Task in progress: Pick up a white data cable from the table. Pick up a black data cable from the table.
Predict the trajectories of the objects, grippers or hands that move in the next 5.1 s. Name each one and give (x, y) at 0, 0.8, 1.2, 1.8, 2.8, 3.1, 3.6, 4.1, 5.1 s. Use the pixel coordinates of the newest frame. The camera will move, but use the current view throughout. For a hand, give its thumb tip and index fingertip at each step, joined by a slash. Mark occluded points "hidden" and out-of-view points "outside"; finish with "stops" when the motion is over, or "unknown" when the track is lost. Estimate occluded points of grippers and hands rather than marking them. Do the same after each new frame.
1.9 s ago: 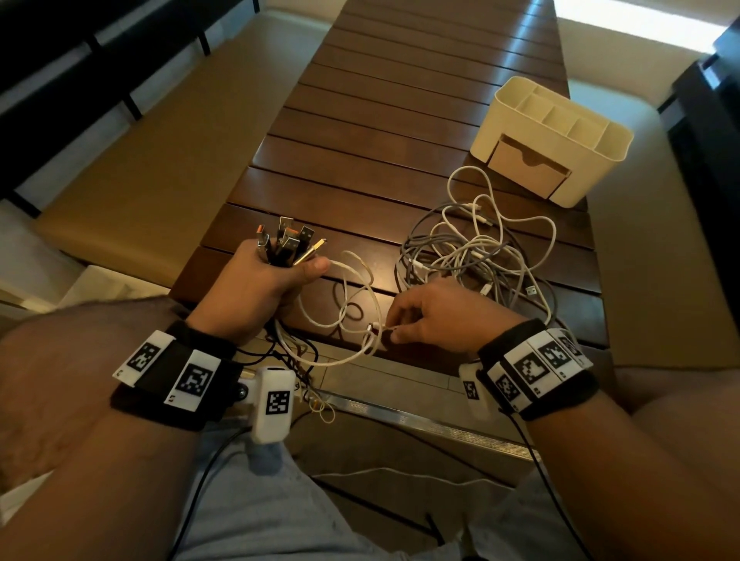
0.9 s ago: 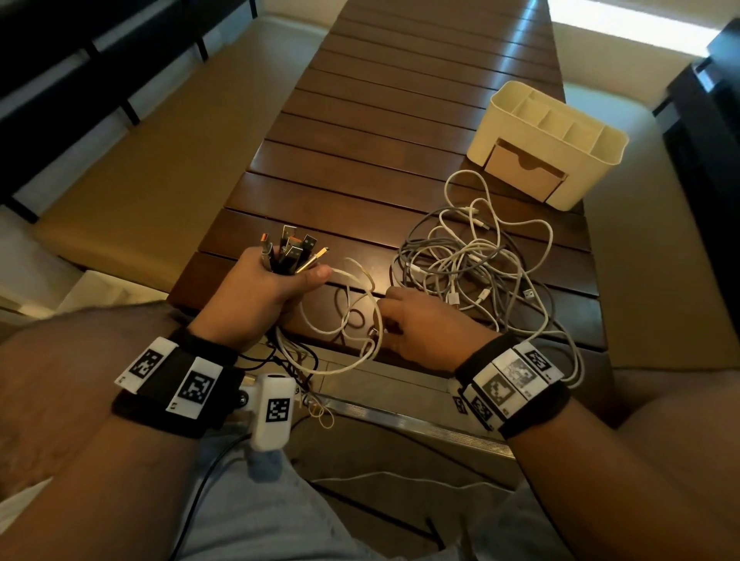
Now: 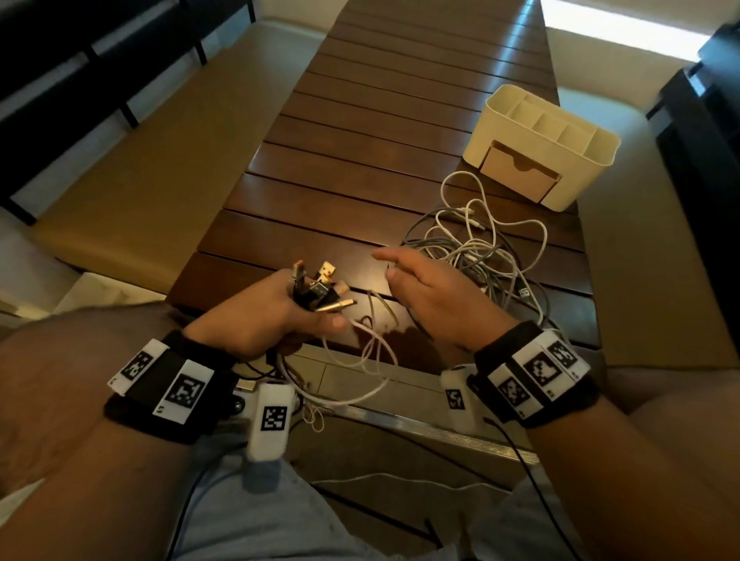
bundle of data cables: (314, 293) (281, 248) (271, 239) (306, 241) (337, 261) (336, 261) (340, 260) (335, 257) (333, 256)
tangle of white cables: (476, 249) (476, 249) (476, 249) (476, 249) (459, 244) (440, 240) (457, 250) (470, 242) (440, 259)
white data cable: (364, 353) (331, 349) (331, 338) (331, 314) (358, 357) (356, 355) (356, 355) (362, 361) (362, 357)
left hand: (349, 320)/(328, 324) (320, 250)/(303, 263) (283, 216)/(298, 238) (314, 225)/(328, 242) (346, 253)/(358, 273) (348, 252)/(357, 272) (349, 254)/(358, 272) (348, 253)/(351, 269) (345, 253)/(347, 268)
right hand: (389, 266)/(371, 258) (353, 320)/(344, 320) (329, 347)/(339, 370) (323, 328)/(322, 345) (412, 274)/(404, 276) (425, 259)/(413, 265) (404, 315)/(416, 312) (388, 280)/(390, 288) (433, 243)/(444, 276)

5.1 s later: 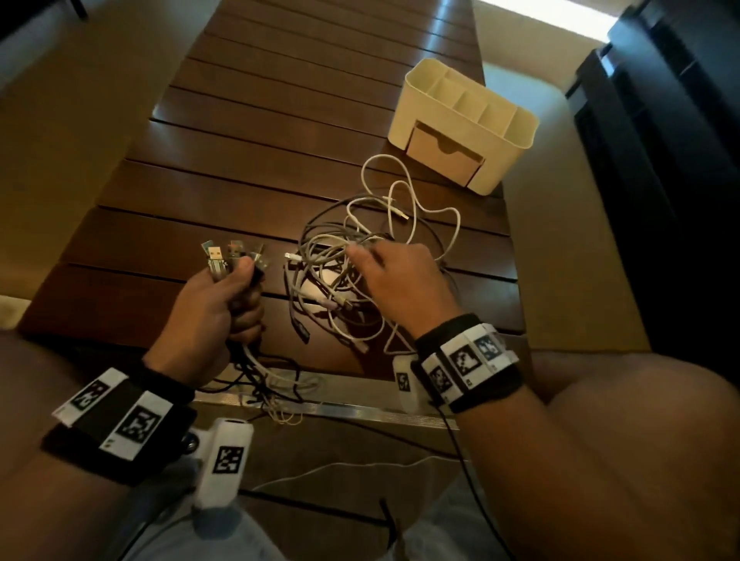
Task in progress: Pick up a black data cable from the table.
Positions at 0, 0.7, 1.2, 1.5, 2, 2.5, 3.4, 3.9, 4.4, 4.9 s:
bundle of data cables: (231, 264) (234, 263) (231, 264) (232, 263) (238, 262) (252, 228) (235, 216) (139, 190) (242, 217) (198, 214)
tangle of white cables: (347, 266) (362, 276) (356, 276) (357, 277) (347, 278) (322, 288) stops
white data cable: (275, 377) (274, 378) (275, 376) (275, 377) (274, 375) (291, 361) hidden hidden hidden hidden
dark gray data cable: (318, 226) (318, 226) (318, 226) (318, 226) (329, 232) (355, 247) (292, 268) (280, 274) (294, 235) (291, 237)
left hand: (247, 259)/(249, 277) (249, 257)/(255, 277) (246, 257)/(254, 278) (248, 257)/(255, 278) (255, 254)/(252, 281) (273, 222)/(277, 246) (267, 205)/(267, 235) (175, 160)/(189, 203) (281, 221)/(287, 230) (236, 213)/(236, 226)
right hand: (349, 241)/(366, 274) (490, 259)/(493, 270) (443, 269)/(422, 255) (452, 270)/(442, 271) (420, 275)/(410, 270) (428, 252)/(442, 260) (303, 266)/(299, 270) (348, 265)/(345, 274) (325, 232)/(319, 237) (364, 257)/(353, 260)

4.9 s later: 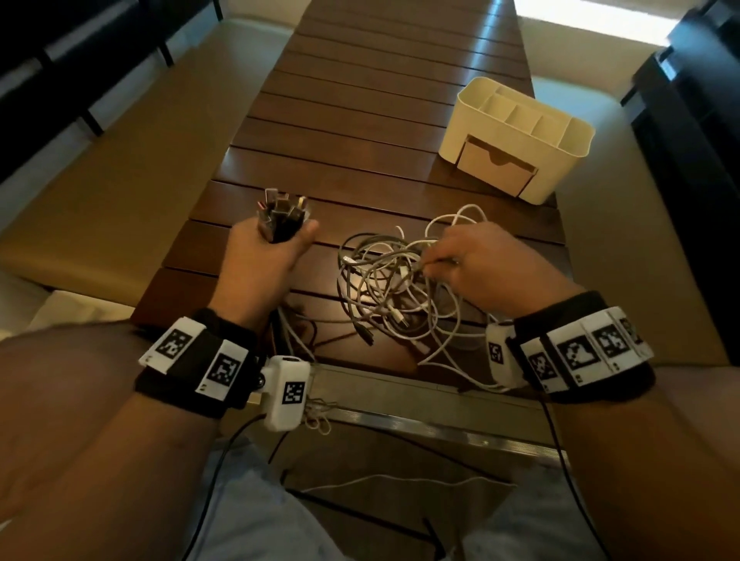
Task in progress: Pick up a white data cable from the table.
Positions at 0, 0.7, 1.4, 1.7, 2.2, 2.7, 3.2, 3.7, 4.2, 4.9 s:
bundle of data cables: (282, 222) (304, 220) (297, 226) (306, 229) (329, 226) (266, 191) (322, 217) (267, 196) (274, 212) (295, 217)
tangle of white cables: (395, 287) (395, 281) (402, 275) (401, 278) (391, 296) (397, 278) (399, 293) (404, 264) (414, 262) (406, 245)
dark gray data cable: (364, 241) (373, 235) (370, 231) (377, 233) (358, 259) (365, 211) (372, 237) (360, 199) (349, 223) (369, 196)
left hand: (313, 221)/(312, 233) (335, 227)/(335, 237) (323, 233)/(324, 247) (336, 236)/(335, 252) (348, 235)/(348, 217) (302, 190)/(306, 198) (339, 225)/(340, 202) (296, 188)/(302, 210) (297, 208)/(302, 221) (317, 217)/(319, 232)
right hand: (423, 261)/(413, 265) (424, 247)/(410, 224) (450, 241)/(447, 216) (425, 237)/(414, 223) (376, 259)/(371, 260) (418, 232)/(415, 222) (398, 238)/(391, 231) (423, 220)/(422, 215) (382, 326)/(402, 315) (415, 188)/(429, 206)

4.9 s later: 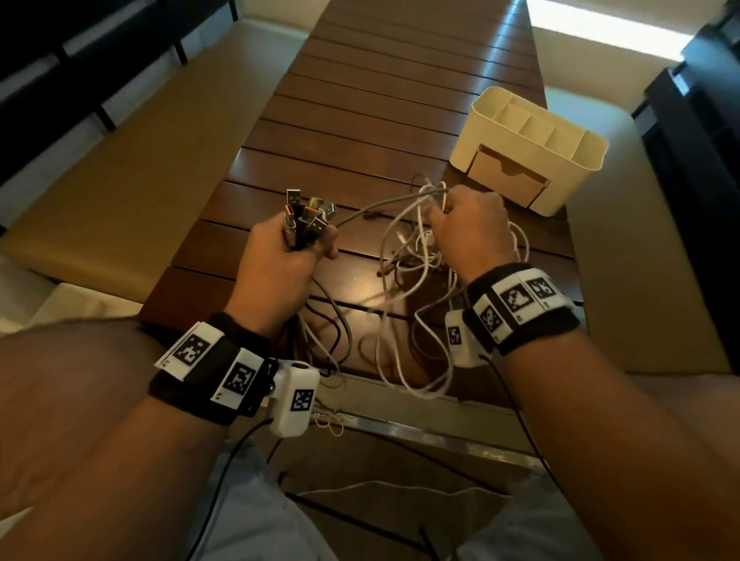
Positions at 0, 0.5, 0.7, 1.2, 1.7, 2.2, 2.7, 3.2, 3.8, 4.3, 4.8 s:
bundle of data cables: (306, 223) (316, 231) (315, 232) (294, 228) (319, 222) (300, 211) (294, 211) (296, 219) (304, 206) (296, 212) (293, 227)
tangle of white cables: (416, 254) (413, 268) (411, 290) (409, 270) (400, 282) (404, 267) (400, 271) (398, 273) (406, 264) (424, 260) (425, 235)
dark gray data cable: (382, 205) (369, 217) (365, 226) (357, 267) (364, 231) (362, 246) (369, 225) (357, 244) (372, 214) (352, 232) (356, 251)
left hand: (328, 224)/(330, 239) (339, 232)/(338, 246) (344, 236)/(343, 250) (315, 233)/(319, 233) (344, 223)/(345, 237) (321, 215)/(320, 204) (311, 225)/(322, 222) (310, 229)/(311, 212) (322, 218)/(332, 220) (315, 223)/(321, 240) (313, 238)/(315, 259)
right hand: (427, 197)/(440, 216) (402, 221)/(404, 200) (377, 248)/(369, 236) (419, 228)/(409, 229) (388, 237)/(384, 239) (413, 235)/(407, 235) (413, 244)/(409, 243) (404, 246)/(398, 242) (421, 243)/(417, 248) (361, 378)/(376, 313) (391, 302)/(402, 289)

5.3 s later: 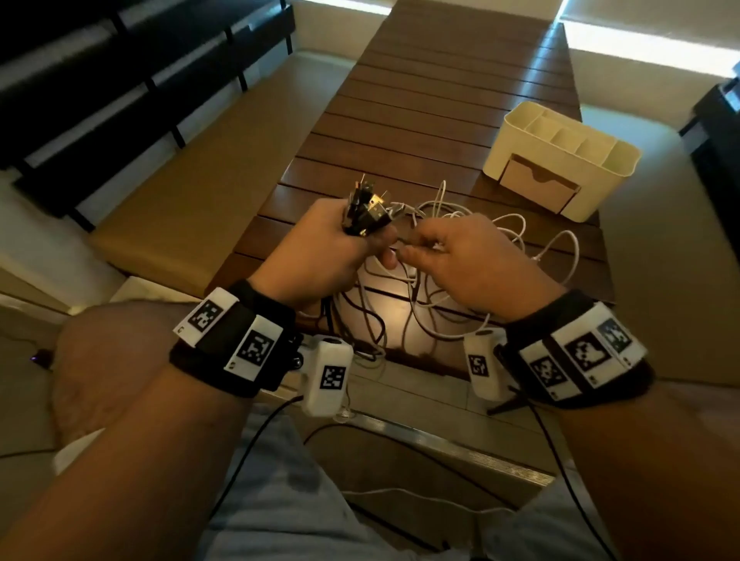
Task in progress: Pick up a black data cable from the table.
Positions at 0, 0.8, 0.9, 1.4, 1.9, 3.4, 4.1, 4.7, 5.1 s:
bundle of data cables: (364, 216) (319, 214) (315, 214) (318, 204) (319, 198) (350, 220) stops
tangle of white cables: (451, 220) (451, 220) (451, 220) (451, 220) (451, 220) (435, 234) (424, 245) (451, 219) (451, 219)
dark gray data cable: (399, 241) (358, 284) (339, 293) (377, 318) (386, 351) hidden hidden hidden hidden
white data cable: hidden hidden hidden hidden hidden (420, 319) (412, 321) (403, 308) (386, 284)
left hand: (391, 229)/(388, 251) (345, 222)/(344, 235) (339, 221)/(339, 234) (347, 205)/(351, 220) (348, 201)/(353, 216) (359, 240)/(366, 231) (357, 239)/(358, 226) (358, 238)/(356, 234) (373, 225)/(361, 236)
right hand: (392, 251)/(405, 261) (347, 296)/(361, 290) (344, 307)/(344, 269) (373, 292)/(385, 293) (396, 358)/(394, 358) (435, 244)/(437, 248) (428, 223)/(429, 229) (364, 250)/(394, 254) (365, 267)/(366, 271)

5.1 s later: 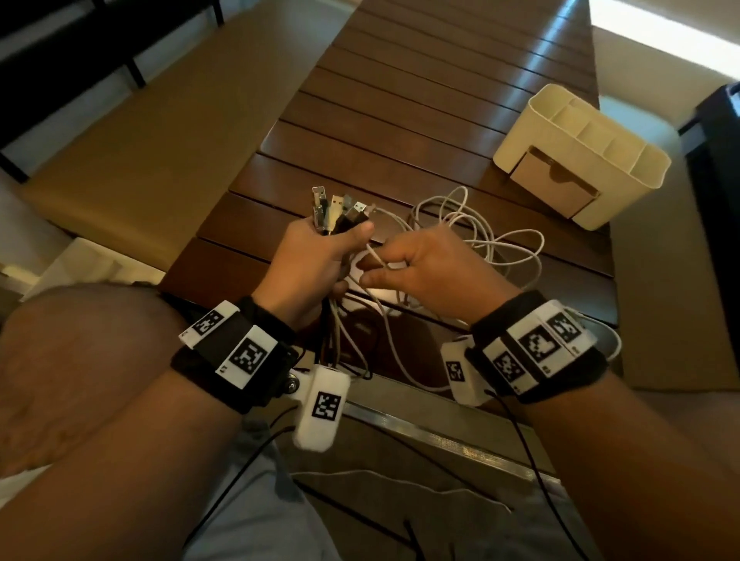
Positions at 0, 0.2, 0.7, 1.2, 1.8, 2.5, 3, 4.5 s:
bundle of data cables: (338, 220) (346, 224) (338, 221) (333, 223) (320, 216) (296, 208) (356, 236) (321, 240)
tangle of white cables: (468, 234) (450, 271) (447, 267) (450, 276) (475, 243) (475, 243) (475, 243) (470, 253)
white data cable: (382, 301) (392, 229) (410, 212) (419, 194) (370, 239) (363, 275) (379, 302) (394, 308)
left hand: (371, 226)/(356, 241) (373, 242)/(364, 246) (367, 247)/(362, 247) (359, 239)/(362, 245) (349, 216)/(358, 236) (325, 202)/(340, 214) (393, 253)/(381, 264) (350, 250)/(353, 269)
right hand: (358, 279)/(359, 283) (405, 231)/(401, 229) (432, 214)/(428, 215) (431, 219)/(432, 207) (376, 248)/(373, 261) (374, 282)/(372, 298) (401, 249)/(398, 258) (430, 286)/(428, 297)

